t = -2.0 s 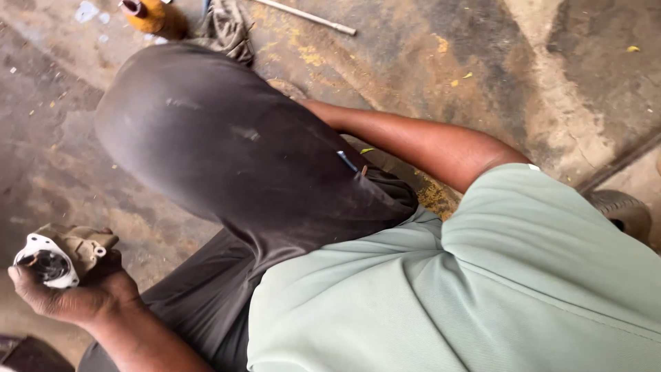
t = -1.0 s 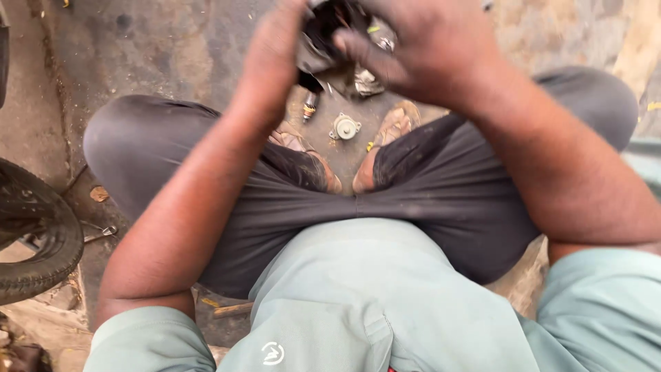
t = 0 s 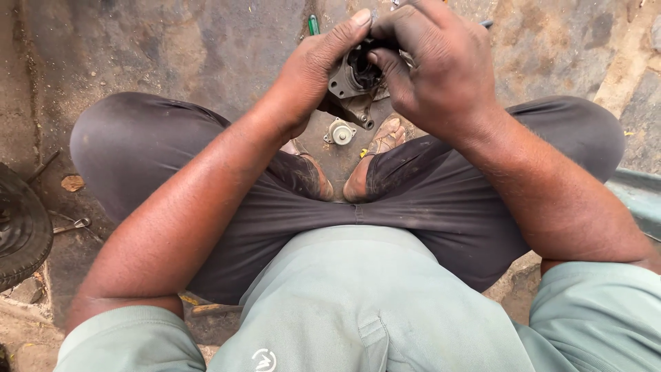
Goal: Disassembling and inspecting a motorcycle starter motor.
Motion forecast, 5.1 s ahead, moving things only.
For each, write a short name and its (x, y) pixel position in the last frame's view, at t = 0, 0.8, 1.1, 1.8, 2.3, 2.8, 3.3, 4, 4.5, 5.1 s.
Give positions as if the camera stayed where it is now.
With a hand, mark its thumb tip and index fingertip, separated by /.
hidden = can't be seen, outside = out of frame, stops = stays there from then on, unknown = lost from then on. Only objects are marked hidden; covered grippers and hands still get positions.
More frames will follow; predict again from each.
grey metal starter motor housing: (354, 79) (347, 76) (346, 76) (348, 68) (342, 83) (347, 89) (347, 89) (302, 49) (335, 87) (338, 82)
black plastic brush holder: (364, 65) (356, 62) (355, 59) (357, 52) (356, 63) (362, 70) (369, 75) outside (379, 50) (374, 66)
left hand: (355, 19)/(381, 40) (349, 22)/(365, 40) (346, 20)/(363, 33) (347, 18)/(353, 38) (341, 33)/(350, 46) (352, 42)/(360, 52) (359, 47)/(362, 60) outside/(312, 11) (342, 83)/(357, 55) (360, 95)/(368, 41)
right hand: (380, 55)/(386, 40) (374, 48)/(383, 42) (374, 46)/(385, 38) (375, 43)/(383, 31) (357, 70)/(370, 40) (370, 74)/(388, 53) (375, 80)/(394, 63) outside (394, 53)/(374, 25) (384, 59)/(375, 22)

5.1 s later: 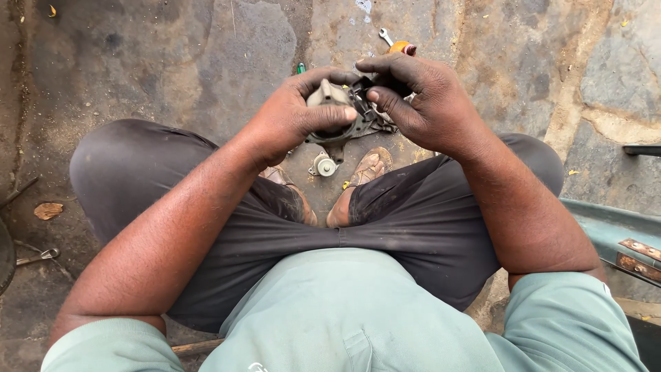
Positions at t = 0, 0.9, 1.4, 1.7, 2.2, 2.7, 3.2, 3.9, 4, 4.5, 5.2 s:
grey metal starter motor housing: (333, 110) (330, 100) (329, 98) (333, 99) (324, 91) (331, 119) (326, 99) (338, 108) stops
black plastic brush holder: (364, 97) (356, 84) (359, 88) (359, 87) (350, 73) (360, 99) (375, 62) (341, 73) (343, 79) (342, 95) (341, 92)
left hand: (351, 120)/(357, 78) (352, 110)/(350, 70) (361, 121)/(357, 69) (360, 117)/(354, 66) (352, 104)/(342, 59) (345, 122)/(358, 89) (321, 67)/(347, 86) (309, 59)/(355, 86) (310, 58)/(353, 87) (317, 64)/(352, 93) (314, 61)/(347, 75)
right hand: (372, 92)/(365, 63) (371, 91)/(371, 75) (368, 84)/(376, 75) (367, 80)/(370, 81) (369, 84)/(374, 63) (372, 105)/(367, 92) (382, 74)/(386, 65) (354, 71)/(359, 63) (356, 72)/(359, 66) (359, 78)/(351, 76) (361, 76)/(361, 75)

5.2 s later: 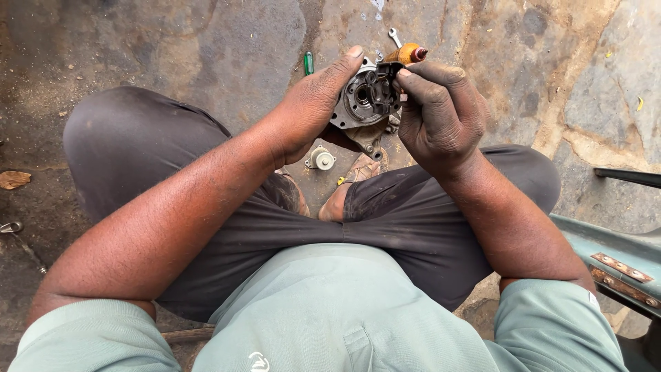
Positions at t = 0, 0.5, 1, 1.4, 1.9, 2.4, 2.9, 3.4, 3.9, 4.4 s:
grey metal starter motor housing: (364, 105) (362, 103) (359, 102) (356, 95) (359, 97) (363, 98) (361, 104) (360, 105) (365, 99) (374, 86)
black plastic brush holder: (379, 89) (370, 89) (365, 92) (363, 83) (363, 86) (368, 87) (367, 95) (365, 96) (370, 91) (382, 96)
left hand: (351, 53)/(375, 72) (351, 56)/(361, 52) (353, 71)/(362, 76) (349, 61)/(347, 51) (350, 57)/(363, 69) (352, 57)/(365, 62) (351, 55)/(366, 73) (354, 58)/(367, 70) (371, 63)/(370, 73) (388, 94)/(371, 64)
right hand: (401, 75)/(404, 74) (386, 86)/(393, 74) (381, 88)/(386, 78) (379, 83)/(384, 72) (368, 102)/(385, 73) (366, 112)/(387, 62) (364, 117)/(387, 72) (365, 123)/(379, 76) (368, 119)/(382, 70) (393, 96)/(384, 57)

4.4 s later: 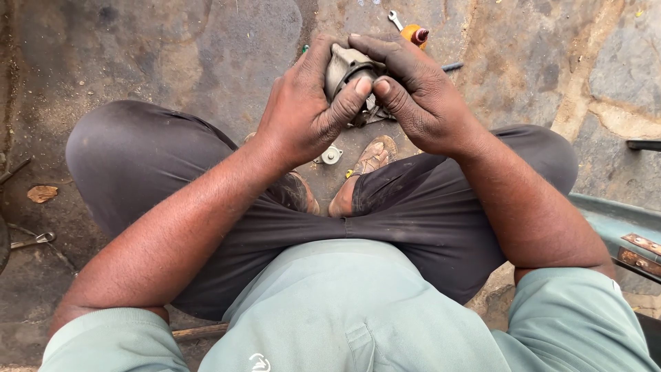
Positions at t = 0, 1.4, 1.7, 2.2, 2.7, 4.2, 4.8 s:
grey metal starter motor housing: (353, 76) (363, 73) (360, 75) (357, 84) (314, 44) (140, 151) (165, 149)
black plastic brush holder: (364, 87) (373, 80) (367, 70) (353, 77) (311, 42) (146, 159) (179, 165)
green-handled screwdriver: hidden hidden hidden hidden hidden (261, 168) (273, 189)
left hand: (367, 84)/(351, 53) (367, 69)/(348, 45) (362, 77)/(348, 48) (348, 50)/(344, 56) (305, 3)/(310, 22) (137, 166)/(68, 130) (184, 182)/(133, 139)
right hand: (373, 86)/(362, 45) (385, 80)/(358, 44) (378, 83)/(363, 68) (376, 64)/(364, 68) unknown

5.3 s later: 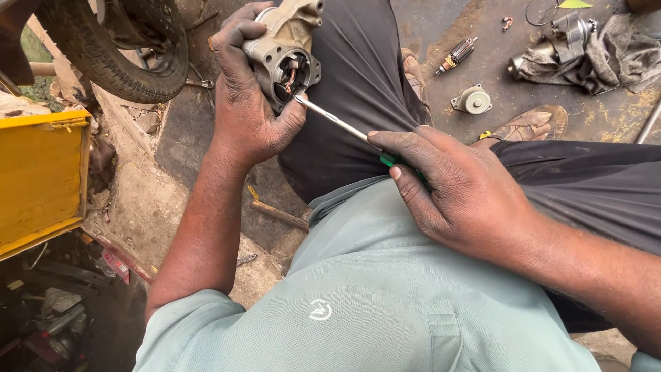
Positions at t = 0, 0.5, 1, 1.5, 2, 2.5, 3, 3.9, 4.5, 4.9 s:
black plastic brush holder: (292, 75) (295, 78) (295, 81) (299, 82) (300, 80) (300, 78) (303, 78) stops
left hand: (299, 98)/(257, 39) (323, 95)/(261, 40) (323, 97)/(261, 47) (323, 97)/(265, 45) (326, 97)/(267, 42) (326, 99)/(268, 42) (324, 94)/(271, 42) (323, 89)/(269, 35) (323, 89)/(268, 30) (323, 89)/(253, 34)

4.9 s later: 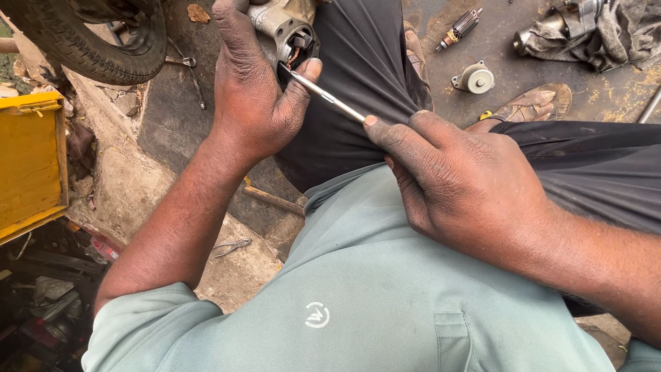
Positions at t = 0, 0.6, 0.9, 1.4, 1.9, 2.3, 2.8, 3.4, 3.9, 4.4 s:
grey metal starter motor housing: (287, 30) (262, 17) (372, 25) outside outside outside outside outside (521, 20) outside
black plastic brush holder: (296, 49) (257, 27) (350, 33) outside outside outside outside outside (524, 11) outside
green-handled screwdriver: (367, 122) (445, 71) (534, 26) outside outside outside outside outside outside outside
left hand: (317, 65)/outside (291, 29)/outside (349, 22)/outside outside outside outside outside outside outside outside
right hand: (392, 163)/(373, 125) (446, 112)/(445, 62) (509, 70)/(523, 25) outside outside outside outside outside outside outside

